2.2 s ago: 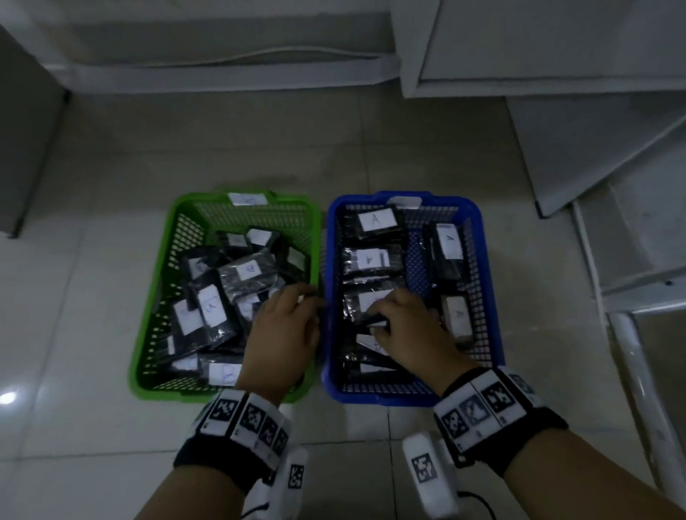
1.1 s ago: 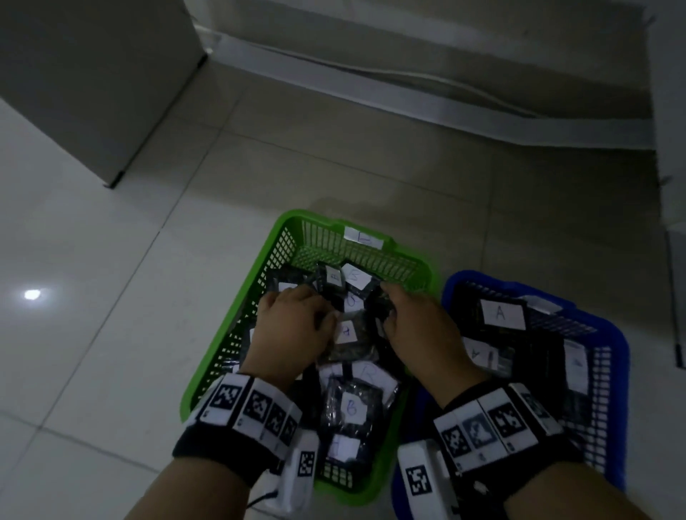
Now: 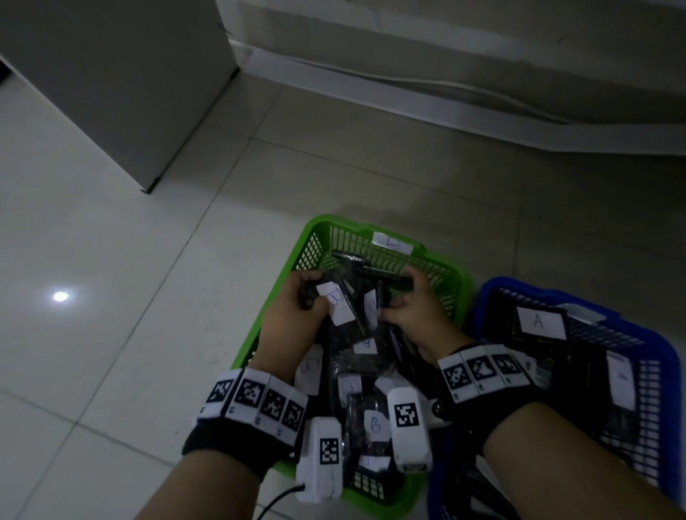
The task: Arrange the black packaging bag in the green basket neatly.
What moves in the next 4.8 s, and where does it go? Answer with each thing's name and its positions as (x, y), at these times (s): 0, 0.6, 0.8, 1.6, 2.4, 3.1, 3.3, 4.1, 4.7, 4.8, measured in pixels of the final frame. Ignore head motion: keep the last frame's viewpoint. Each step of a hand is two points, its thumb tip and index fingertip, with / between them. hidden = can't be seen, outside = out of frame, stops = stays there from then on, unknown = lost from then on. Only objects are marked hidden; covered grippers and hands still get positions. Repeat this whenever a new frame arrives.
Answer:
black bag with long B label: (339, 305) (327, 299) (324, 300) (340, 297) (393, 283) (402, 288) (404, 290) (413, 294) (413, 294) hidden
black bag with long B label: (377, 274) (394, 265) (394, 269) (384, 283) hidden hidden hidden hidden hidden hidden
glossy black bag labelled B: hidden hidden hidden hidden hidden (382, 320) (382, 320) (372, 321) (397, 305) (401, 300)
small black packet with white label: hidden hidden hidden hidden hidden hidden (354, 297) (337, 290) (355, 296) (358, 297)
left hand: (328, 300)/(324, 278) (312, 297)/(312, 271) (309, 298)/(308, 272) (325, 294)/(327, 267) (366, 284)/(368, 268) (338, 295)/(347, 290) (334, 314)/(336, 297) (330, 298)/(336, 275) (368, 315)/(352, 301) (368, 318)/(353, 305)
right hand: (375, 312)/(403, 269) (403, 264)/(398, 255) (406, 270)/(400, 261) (398, 305)/(400, 275) (386, 312)/(396, 276) (400, 310)/(406, 305) (376, 328)/(396, 305) (370, 324)/(366, 290) (416, 339)/(412, 319) (416, 309)/(412, 293)

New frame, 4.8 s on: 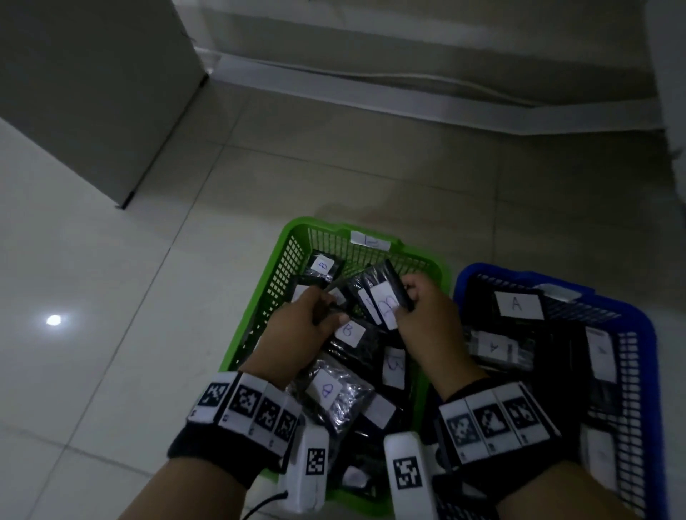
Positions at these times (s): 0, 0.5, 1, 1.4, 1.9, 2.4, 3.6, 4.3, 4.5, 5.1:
grey-black crinkled bag labelled B: (336, 391) (336, 391) (336, 391) (336, 391) (336, 391) (336, 391) (336, 391) (336, 391) (333, 396) (277, 495)
glossy black bag labelled B: (379, 295) (363, 289) (368, 279) (376, 293) (369, 295) (374, 299) (378, 292) (385, 295) stops
small black packet with white label: (337, 296) (330, 295) (319, 308) (319, 308) (319, 308) (323, 313) hidden (344, 333) (330, 333) hidden
green plastic basket: (334, 362) (334, 362) (335, 368) (334, 377) (327, 399) (336, 383) stops
left hand: (347, 315)/(333, 304) (330, 316)/(335, 294) (294, 319)/(295, 271) (266, 328)/(271, 270) (276, 317)/(278, 279) (300, 322)/(320, 290) (349, 308)/(357, 303) (330, 334)/(330, 309) (316, 331)/(313, 309) (302, 335)/(307, 310)
right hand: (395, 303)/(390, 287) (364, 321)/(371, 282) (388, 308)/(370, 262) (396, 318)/(390, 273) (393, 316)/(392, 287) (391, 329)/(391, 279) (398, 311)/(396, 299) (375, 383)/(382, 348) (371, 381)/(376, 362) (324, 334)/(322, 322)

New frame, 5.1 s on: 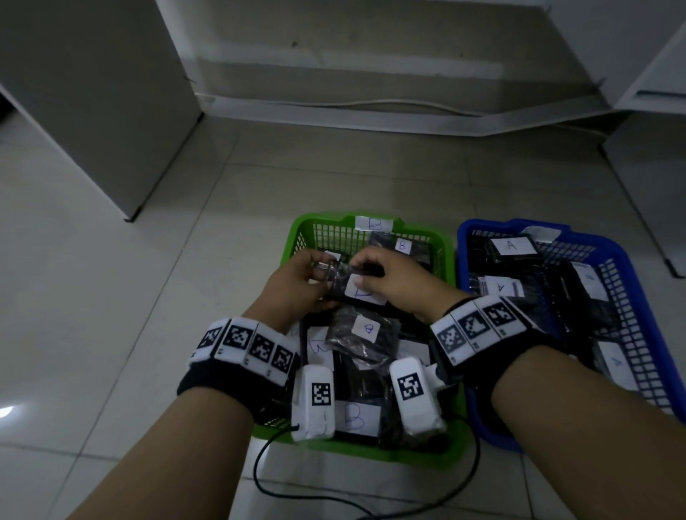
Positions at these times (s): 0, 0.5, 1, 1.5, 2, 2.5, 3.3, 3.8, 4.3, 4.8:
small black packet labelled B: (330, 258) (330, 258) (330, 258) (353, 265) (352, 275) (348, 268) (427, 245) (421, 244) hidden hidden
black bag with long B label: (359, 287) (392, 302) (390, 301) (391, 291) (393, 300) (396, 281) (409, 291) (355, 264) (319, 260) hidden
black bag with long B label: hidden hidden hidden hidden hidden hidden (378, 280) (316, 291) (301, 289) (314, 264)
left hand: (332, 285)/(333, 264) (353, 342)/(360, 327) (354, 305)/(350, 295) (355, 283)/(337, 270) (346, 299)/(340, 283) (342, 265)/(339, 269) (406, 244)/(406, 238) (319, 264)/(317, 251) (293, 262)/(291, 253) (301, 238)/(302, 227)
right hand: (353, 280)/(349, 270) (406, 299)/(387, 274) (413, 296)/(386, 277) (405, 298)/(395, 279) (410, 292)/(394, 280) (417, 281)/(399, 263) (426, 284)/(419, 275) (369, 261)/(362, 256) (325, 277)/(323, 264) (318, 255)/(317, 261)

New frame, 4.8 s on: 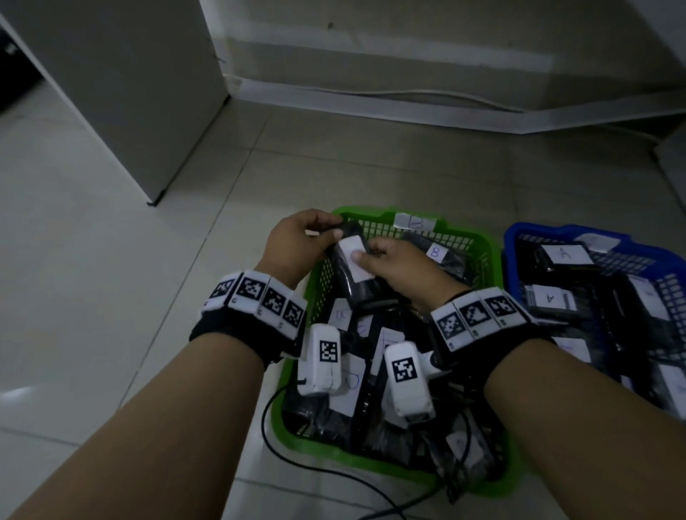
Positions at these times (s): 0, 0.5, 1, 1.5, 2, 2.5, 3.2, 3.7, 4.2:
black bag with long B label: (340, 315) (340, 315) (357, 292) (377, 265) (363, 262) stops
black bag with long B label: hidden hidden hidden hidden (393, 346) (433, 319) (381, 322) (404, 320) (412, 276)
left hand: (340, 233)/(341, 222) (332, 277)/(335, 250) (365, 304)/(370, 297) (358, 311)/(342, 309) (349, 314)/(356, 307) (374, 318)/(361, 321) (341, 297)/(357, 273) (340, 290)/(354, 273) (338, 300)/(356, 277)
right hand: (357, 252)/(354, 258) (360, 269)/(371, 276) (383, 312)/(396, 316) (388, 266)/(388, 254) (378, 307)/(385, 304) (455, 297)/(443, 298) (383, 325)/(398, 324) (405, 303)/(426, 310) (409, 271)/(418, 281)

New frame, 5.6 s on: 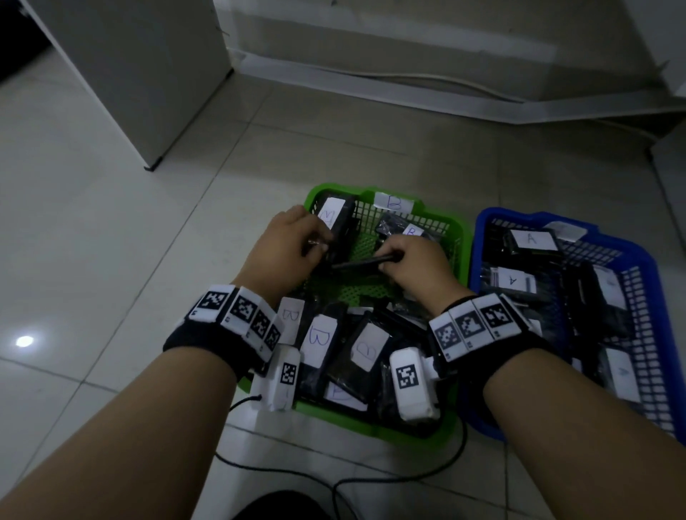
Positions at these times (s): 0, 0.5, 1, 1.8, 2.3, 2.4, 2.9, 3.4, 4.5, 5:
grey-black crinkled bag labelled B: hidden hidden hidden (405, 299) (422, 261) (420, 272) (412, 293) (427, 256) (443, 249) (404, 296)
flat black bag with white label: (362, 263) (377, 283) (382, 273) hidden hidden hidden hidden (410, 296) (410, 296) hidden
left hand: (322, 245)/(330, 237) (363, 279)/(355, 290) (378, 277)/(370, 285) (385, 304)/(387, 280) (379, 299)/(389, 292) (376, 306)/(385, 299) (372, 288)/(386, 268) (381, 290)/(397, 287) (386, 283)/(396, 276) (365, 278)/(367, 261)
right hand: (382, 266)/(373, 262) (389, 295)/(397, 272) (392, 305)/(410, 283) (401, 316)/(396, 296) (419, 277)/(413, 242) (417, 286)/(408, 252) (441, 296)/(398, 271) (434, 268)/(420, 244) (451, 258)/(440, 243) (416, 303)/(398, 283)

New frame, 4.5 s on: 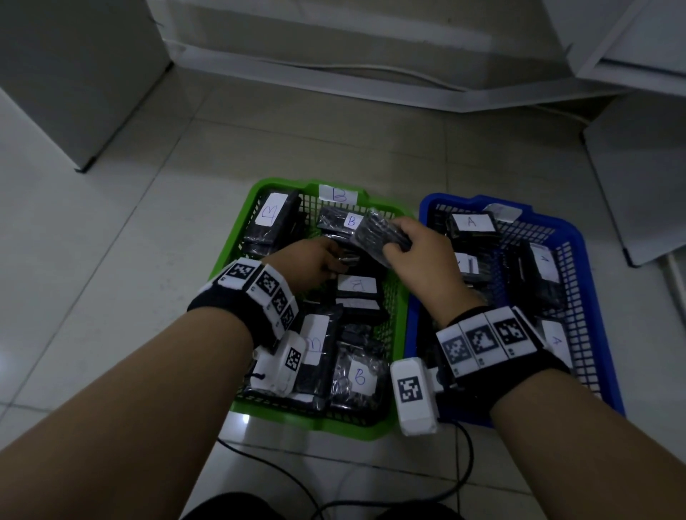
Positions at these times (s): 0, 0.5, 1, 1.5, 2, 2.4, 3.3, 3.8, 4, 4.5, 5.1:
grey-black crinkled bag labelled B: (381, 236) (351, 286) (348, 276) (356, 270) (352, 278) (361, 266) (351, 280) (351, 280) (351, 280) hidden hidden
shiny crinkled black bag labelled B: (359, 377) (359, 377) (359, 377) (359, 377) (359, 377) (359, 377) (362, 399) (287, 313) (293, 311) (344, 271) (335, 294)
small black packet with white label: hidden (315, 274) (319, 258) (325, 258) (322, 262) (331, 256) (358, 271) (358, 271) (358, 271) hidden hidden
long black bag labelled B: (314, 345) (314, 345) (314, 345) (314, 345) (314, 345) (314, 345) (302, 336) (271, 332) (262, 327) (285, 308) (261, 286)
left hand: (334, 274)/(345, 266) (312, 270)/(313, 253) (319, 266)/(330, 246) (318, 264)/(318, 234) (321, 267)/(319, 239) (328, 256)/(324, 231) (308, 309)/(307, 284) (264, 278)/(271, 273) (255, 276)/(273, 271) (285, 319)/(287, 271) (246, 284)/(252, 261)
right hand: (390, 244)/(381, 231) (365, 292)/(347, 273) (362, 299)/(339, 287) (370, 299)/(369, 299) (372, 272)/(362, 259) (347, 275)/(355, 245) (345, 393)/(355, 357) (297, 306)/(296, 294) (297, 304)/(299, 295) (350, 266)/(359, 245) (347, 292)/(340, 274)

